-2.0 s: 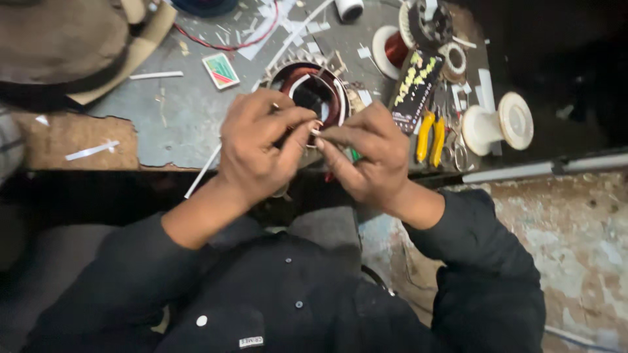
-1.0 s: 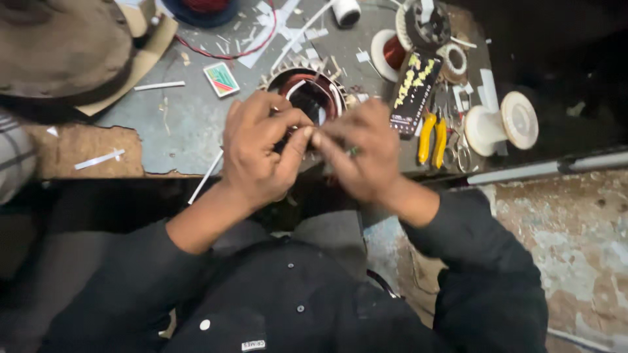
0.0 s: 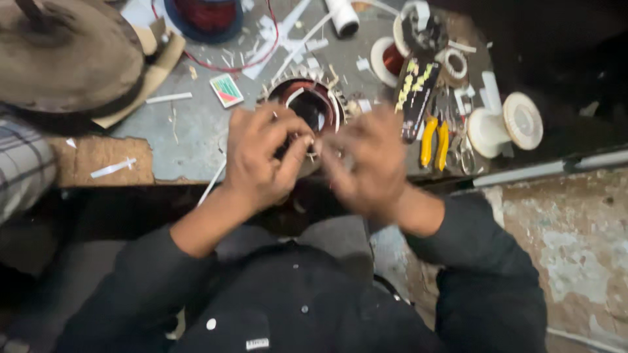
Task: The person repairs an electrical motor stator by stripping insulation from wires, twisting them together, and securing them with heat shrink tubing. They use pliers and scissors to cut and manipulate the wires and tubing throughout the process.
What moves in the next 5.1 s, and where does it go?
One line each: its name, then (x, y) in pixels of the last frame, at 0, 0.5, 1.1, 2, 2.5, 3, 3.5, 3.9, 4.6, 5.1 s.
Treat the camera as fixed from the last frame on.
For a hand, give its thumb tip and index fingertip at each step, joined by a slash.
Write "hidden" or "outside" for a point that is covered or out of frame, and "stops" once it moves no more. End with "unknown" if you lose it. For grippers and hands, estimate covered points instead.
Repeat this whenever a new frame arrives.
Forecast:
twisted stator lead wires with copper ends: (313, 141) (317, 134) (324, 166) (312, 177) (319, 166) (310, 167) (296, 184) (300, 160) (314, 126) (311, 128)
short black wire piece: hidden hidden (278, 138) hidden hidden hidden (252, 161) (236, 133) (273, 116) (276, 116)
left hand: (305, 141)/(303, 134) (305, 138)/(304, 131) (317, 171)/(317, 142) (307, 172)/(312, 163) (309, 175)/(305, 166) (303, 187)/(306, 168) (295, 190)/(298, 179) (305, 176)/(286, 160) (309, 130)/(309, 117) (304, 131)/(306, 116)
right hand: (319, 139)/(325, 130) (314, 123)/(320, 114) (339, 168)/(336, 161) (306, 169)/(313, 161) (344, 132)/(348, 125) (319, 165)/(316, 154) (303, 188)/(301, 171) (323, 157)/(325, 148) (422, 114)/(437, 114) (425, 142)/(447, 137)

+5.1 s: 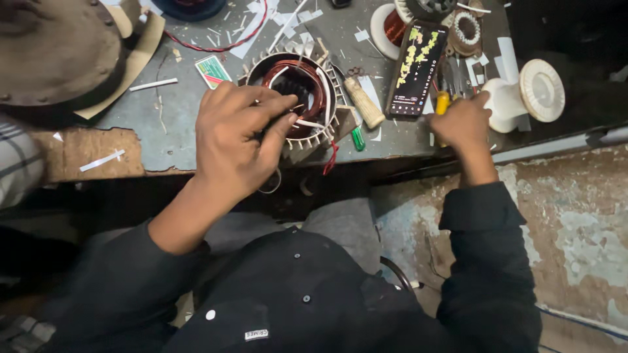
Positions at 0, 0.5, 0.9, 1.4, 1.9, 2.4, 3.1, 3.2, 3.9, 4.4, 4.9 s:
yellow-handled pliers: (451, 98) (471, 104) (382, 121) (383, 125) (366, 155) (376, 137) (377, 138) (377, 137) (365, 157) (373, 141) (377, 142)
short black wire piece: (256, 102) (253, 95) (251, 89) (252, 89) (256, 94) (249, 90) (250, 95) stops
left hand: (290, 117)/(291, 100) (288, 112)/(288, 108) (284, 115)/(285, 113) (286, 115)/(285, 112) (283, 116)/(284, 114) (284, 117)/(283, 115) (286, 120)/(287, 115) (284, 120)/(284, 115) (282, 120)/(282, 116) stops
right hand: (434, 116)/(459, 110) (463, 147)/(471, 109) (416, 132)/(417, 129) (413, 129)/(421, 134) (409, 191)/(391, 174) (412, 153)/(407, 151) (407, 160)/(404, 156) (406, 160)/(405, 153) (404, 193)/(395, 174) (409, 165)/(403, 155) (407, 168)/(400, 159)

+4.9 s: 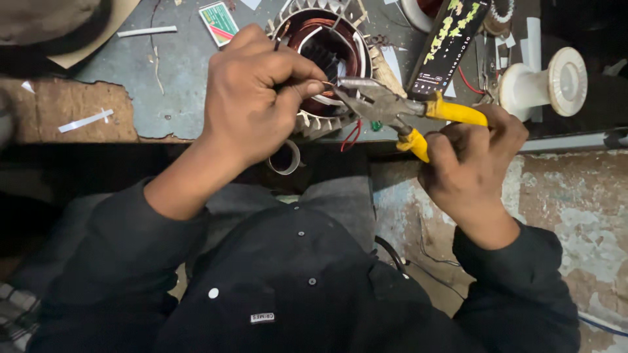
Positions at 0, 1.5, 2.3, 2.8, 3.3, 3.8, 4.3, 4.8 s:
yellow-handled pliers: (412, 118) (403, 120) (396, 123) (385, 146) (478, 130) (486, 85) hidden hidden
twisted stator lead wires with copper ends: (327, 84) (324, 82) (325, 84) (323, 81) (332, 91) (306, 70) stops
short black wire piece: (277, 43) (274, 42) (276, 44) (276, 42) (302, 36) (257, 13) outside outside
left hand: (311, 84)/(313, 79) (312, 82)/(314, 76) (313, 84)/(315, 78) (311, 83)/(315, 77) (334, 89)/(331, 79) (307, 76)/(310, 45) outside outside
right hand: (434, 150)/(432, 139) (425, 143)/(425, 139) (419, 156)/(416, 142) (424, 207)/(402, 186) (467, 189)/(469, 170) (468, 112)/(485, 102) (440, 69)/(456, 59) outside

